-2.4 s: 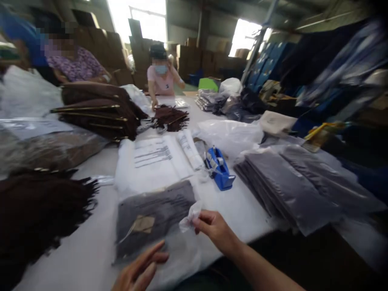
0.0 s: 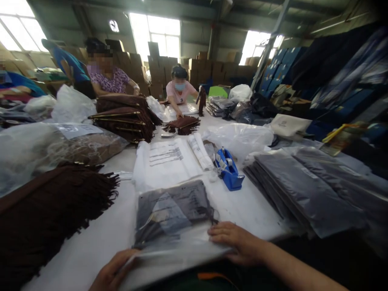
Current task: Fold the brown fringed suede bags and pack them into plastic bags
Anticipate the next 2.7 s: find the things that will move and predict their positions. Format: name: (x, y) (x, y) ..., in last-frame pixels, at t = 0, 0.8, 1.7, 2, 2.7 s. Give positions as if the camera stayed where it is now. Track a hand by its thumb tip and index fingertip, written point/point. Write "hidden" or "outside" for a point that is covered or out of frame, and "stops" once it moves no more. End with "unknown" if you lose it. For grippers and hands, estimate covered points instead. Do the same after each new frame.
left hand: (131, 260)/(140, 252) (178, 228)/(171, 232) unknown
right hand: (230, 255)/(211, 242) (210, 221)/(214, 232) (247, 170)/(242, 170) (250, 184)/(255, 175) (189, 216)/(177, 197)

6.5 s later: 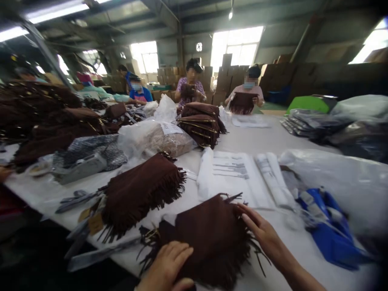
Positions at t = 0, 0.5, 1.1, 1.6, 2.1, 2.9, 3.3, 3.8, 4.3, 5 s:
brown fringed suede bag: (206, 241) (202, 255) (227, 236) (255, 251) (267, 269) (265, 264) (262, 260) (250, 262) (252, 259) (260, 256)
left hand: (183, 272)/(190, 248) (149, 230)/(150, 225) (167, 234)/(165, 233) (217, 275)/(217, 269) (223, 284)/(220, 275) (219, 280)/(216, 274) (220, 269)/(218, 258) (220, 236)/(214, 217) (179, 241)/(187, 235) (187, 277)/(195, 277)
right hand: (246, 218)/(240, 207) (204, 218)/(199, 204) (235, 213)/(230, 213) outside/(258, 279) outside/(207, 289) (226, 287)/(214, 268) (242, 255)/(227, 235) (247, 245)/(243, 228) outside/(221, 269) (252, 275)/(234, 251)

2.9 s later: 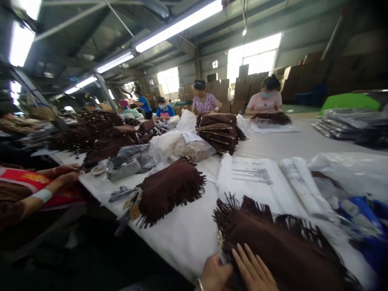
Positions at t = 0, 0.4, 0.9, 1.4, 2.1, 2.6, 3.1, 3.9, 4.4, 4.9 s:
brown fringed suede bag: (282, 251) (279, 244) (270, 246) (271, 246) (279, 245) (274, 242) (277, 241) (282, 250) stops
left hand: (237, 264)/(235, 261) (237, 250)/(236, 246) (238, 226)/(232, 210) (200, 225)/(207, 222) (207, 256)/(214, 258) (230, 227)/(243, 237) (232, 231)/(236, 229) (238, 239)/(234, 251) (231, 263)/(225, 247) (210, 242)/(211, 236)
right hand: (245, 275)/(232, 251) (260, 243)/(244, 224) (262, 230)/(260, 219) (246, 287)/(239, 254) (272, 265)/(252, 240) (276, 269)/(253, 245) (281, 267)/(259, 238) (251, 287)/(242, 246) (257, 290)/(238, 254) (262, 287)/(244, 257)

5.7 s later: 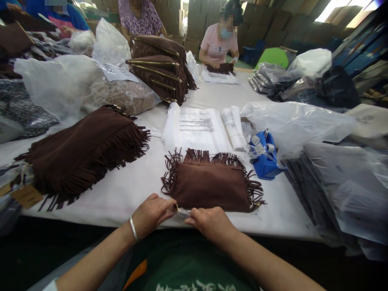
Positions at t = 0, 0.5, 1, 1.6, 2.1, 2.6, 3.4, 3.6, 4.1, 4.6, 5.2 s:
brown fringed suede bag: (211, 184) (209, 185) (207, 185) (206, 184) (207, 183) (202, 183) (205, 185) (209, 186) (214, 184) (211, 184) (199, 184)
left hand: (172, 214)/(176, 204) (165, 210)/(175, 209) (174, 216)/(170, 216) (179, 218)/(177, 220) (171, 215)/(173, 204) (160, 203)/(169, 205) (170, 172)/(180, 171) (180, 177)/(182, 168) (196, 204)/(201, 187) (204, 192)/(220, 187) (213, 209)/(220, 199)
right hand: (186, 223)/(195, 221) (191, 224)/(192, 217) (197, 224)/(196, 215) (188, 214)/(189, 214) (195, 200)/(185, 187) (199, 200)/(185, 186) (194, 203)/(183, 189) (192, 203)/(182, 191) (207, 221)/(203, 201) (251, 206)/(239, 202) (220, 193)/(219, 175)

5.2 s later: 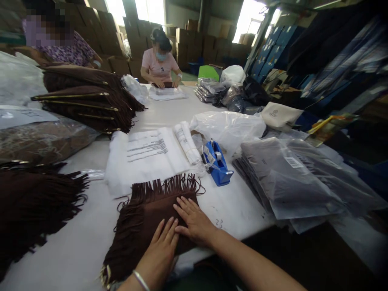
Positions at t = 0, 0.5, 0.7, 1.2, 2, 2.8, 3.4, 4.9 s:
brown fringed suede bag: (155, 226) (155, 233) (151, 241) (145, 248) (155, 236) (153, 229) (149, 232) (156, 204)
left hand: (175, 250)/(182, 232) outside/(111, 271) outside/(115, 272) outside/(103, 279) outside (81, 281)/(87, 280) (93, 264)/(100, 267) (149, 230)/(161, 213)
right hand: (179, 228)/(176, 205) outside/(145, 282) (147, 287)/(142, 283) (151, 287)/(147, 286) outside (128, 289)/(111, 281) (121, 266)/(115, 264) (174, 223)/(161, 209)

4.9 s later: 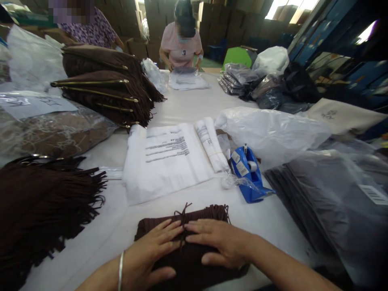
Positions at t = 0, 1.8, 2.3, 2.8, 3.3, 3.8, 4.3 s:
brown fringed suede bag: (188, 247) (184, 257) stops
clear printed plastic bag: (167, 158) (172, 165) (162, 153) (162, 164) (173, 161) (180, 168) (177, 177)
left hand: (174, 270)/(187, 244) (168, 196)/(165, 199) (170, 185)/(168, 183) (144, 150)/(148, 149) (142, 179)/(145, 181) (129, 200)/(134, 198) (150, 203)/(153, 203)

